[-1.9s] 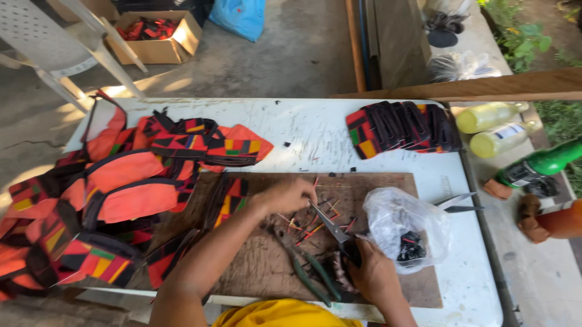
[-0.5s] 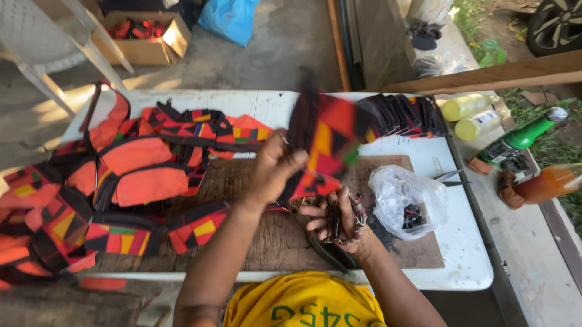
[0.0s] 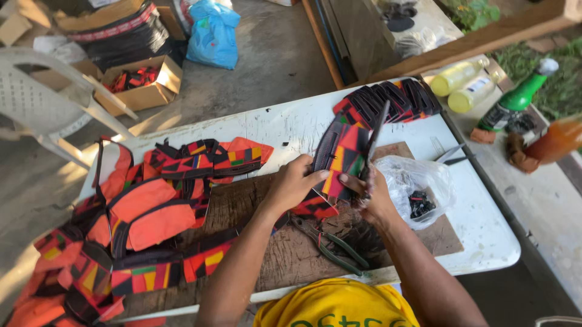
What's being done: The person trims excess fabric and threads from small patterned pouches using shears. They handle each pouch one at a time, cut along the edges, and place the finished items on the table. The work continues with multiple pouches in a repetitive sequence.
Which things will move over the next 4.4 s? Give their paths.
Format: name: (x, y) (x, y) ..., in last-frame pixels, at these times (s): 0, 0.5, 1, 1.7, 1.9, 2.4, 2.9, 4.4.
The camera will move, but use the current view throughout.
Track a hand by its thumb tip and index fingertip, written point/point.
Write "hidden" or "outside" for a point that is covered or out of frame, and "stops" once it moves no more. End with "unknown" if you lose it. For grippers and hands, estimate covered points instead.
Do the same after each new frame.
large metal shears: (370, 156) (384, 172) (319, 216) (264, 226) (263, 224) (264, 228) (295, 217) (272, 248)
joined pair of patterned pouches: (335, 168) (322, 163) (295, 167) (250, 179) (245, 183) (263, 186) stops
joined pair of patterned pouches with cream patch: (218, 253) (249, 242) (238, 237) (213, 215) (211, 216) (213, 224) (236, 263) (198, 262)
left hand: (324, 177)/(314, 167) (278, 216)/(264, 205) (250, 226)/(238, 219) (217, 212)/(210, 211) (212, 216)/(207, 211) (211, 208)/(205, 207) (214, 218)/(230, 209) (211, 236)/(215, 230)
right hand: (346, 179)/(352, 171) (373, 175)/(371, 189) (321, 225)/(318, 241) (260, 231)/(271, 246) (264, 227)/(275, 245) (265, 240)/(269, 252) (270, 261)/(270, 244) (290, 233)/(276, 279)

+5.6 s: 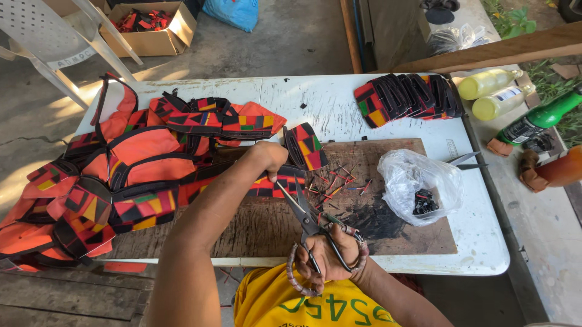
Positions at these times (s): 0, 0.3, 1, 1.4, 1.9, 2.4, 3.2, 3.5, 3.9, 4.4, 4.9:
large metal shears: (307, 223) (332, 179) (323, 125) (320, 118) (327, 114) (366, 122) (383, 130) (347, 175) (264, 193) (255, 198) (256, 200)
joined pair of patterned pouches: (306, 148) (306, 148) (278, 167) (283, 161) (285, 166) (307, 138) stops
joined pair of patterned pouches with cream patch: (246, 183) (215, 194) (208, 218) (213, 222) (220, 224) (285, 178) (313, 163) (301, 167) (295, 163) stops
long chain of patterned orange-lined pouches: (136, 173) (136, 173) (136, 173) (136, 173) (136, 173) (168, 144) (165, 167) (155, 174) (144, 171) (134, 170) (129, 171)
left hand: (270, 182)/(270, 168) (243, 181)/(235, 177) (203, 219)/(204, 177) (212, 223)/(203, 214) (200, 254)/(195, 242) (259, 198)/(253, 194) (235, 189)/(233, 184) (228, 184)/(223, 176) (224, 170)/(219, 166) (220, 164)/(222, 157) (226, 182)/(230, 178)
right hand: (340, 225)/(306, 259) (326, 194)/(326, 205) (324, 135)/(334, 128) (326, 129)/(332, 123) (332, 128)/(338, 125) (352, 148)/(360, 133) (366, 142)/(375, 141) (350, 172)/(343, 196) (264, 188)/(270, 215) (259, 195)/(262, 220) (260, 195)/(262, 226)

